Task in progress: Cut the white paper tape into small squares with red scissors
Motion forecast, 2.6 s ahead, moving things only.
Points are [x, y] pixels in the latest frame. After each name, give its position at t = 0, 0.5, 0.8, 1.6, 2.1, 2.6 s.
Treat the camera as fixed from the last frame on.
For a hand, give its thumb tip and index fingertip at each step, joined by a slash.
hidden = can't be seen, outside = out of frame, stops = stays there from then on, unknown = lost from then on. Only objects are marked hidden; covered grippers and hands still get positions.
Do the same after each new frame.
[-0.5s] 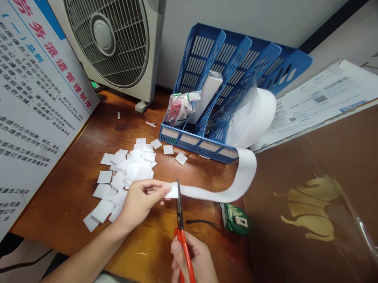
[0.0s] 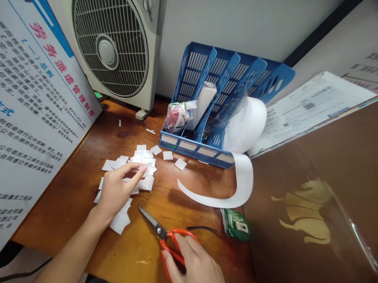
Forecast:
small white tape square: [146, 170] [141, 163] [171, 201] [176, 200] stops
left hand: [145, 169]/[145, 169] [139, 163]/[142, 167] [169, 195]/[165, 200] [177, 197]/[174, 189] [178, 199]/[178, 200] [178, 200]/[178, 202]
right hand: [170, 251]/[171, 236] [189, 193]/[185, 188] [183, 200]/[181, 199] [186, 196]/[181, 196] [182, 196]/[177, 197] [181, 198]/[177, 196]

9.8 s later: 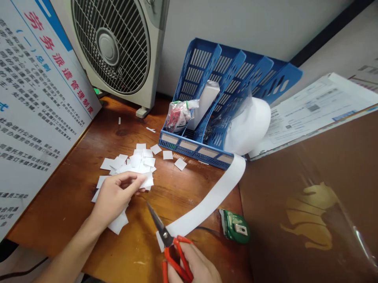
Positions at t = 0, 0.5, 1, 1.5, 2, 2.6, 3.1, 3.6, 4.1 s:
long white paper tape: [208, 204] [208, 204] [213, 193] [231, 197] [232, 195] [235, 202] [232, 202] stops
small white tape square: [146, 180] [144, 170] [144, 162] [147, 169] [176, 200] [179, 205] [177, 206] [177, 207] [174, 207]
pile of white tape squares: [126, 175] [126, 175] [126, 175] [126, 175] [126, 175] [126, 175] [126, 175] [126, 181] [133, 167]
left hand: [149, 179]/[147, 184] [141, 169]/[134, 186] [140, 163]/[143, 163] [144, 167]/[144, 169] [176, 198]/[168, 199] [179, 200]/[177, 196] [177, 200]/[179, 203] [106, 227]/[114, 211] [124, 194]/[124, 180]

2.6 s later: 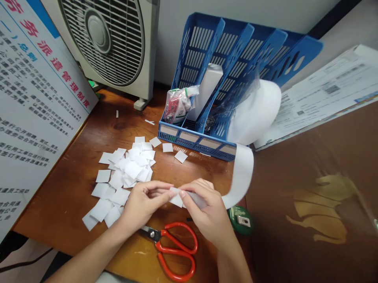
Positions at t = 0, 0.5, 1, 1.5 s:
pile of white tape squares: [122, 176] [122, 176] [121, 175] [129, 160]
left hand: [177, 193]/[175, 189] [175, 192]/[177, 196] [105, 220]/[112, 204] [122, 188]/[121, 174]

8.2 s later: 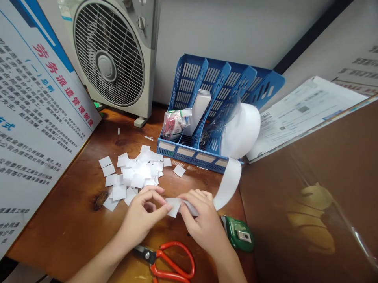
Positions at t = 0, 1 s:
left hand: [171, 205]/[166, 209] [174, 202]/[174, 202]

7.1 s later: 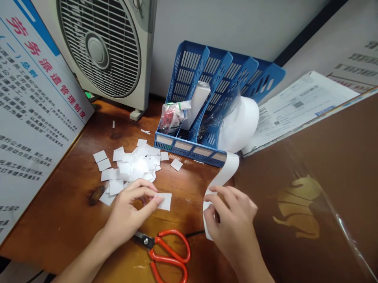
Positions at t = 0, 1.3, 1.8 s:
long white paper tape: [214, 187] [279, 173] hidden
small white tape square: [164, 201] [165, 215] [165, 216]
left hand: [161, 197]/[160, 204] [164, 210]/[161, 219] [164, 211]/[161, 220]
right hand: [214, 204]/[207, 204] [289, 123]/[274, 130] unknown

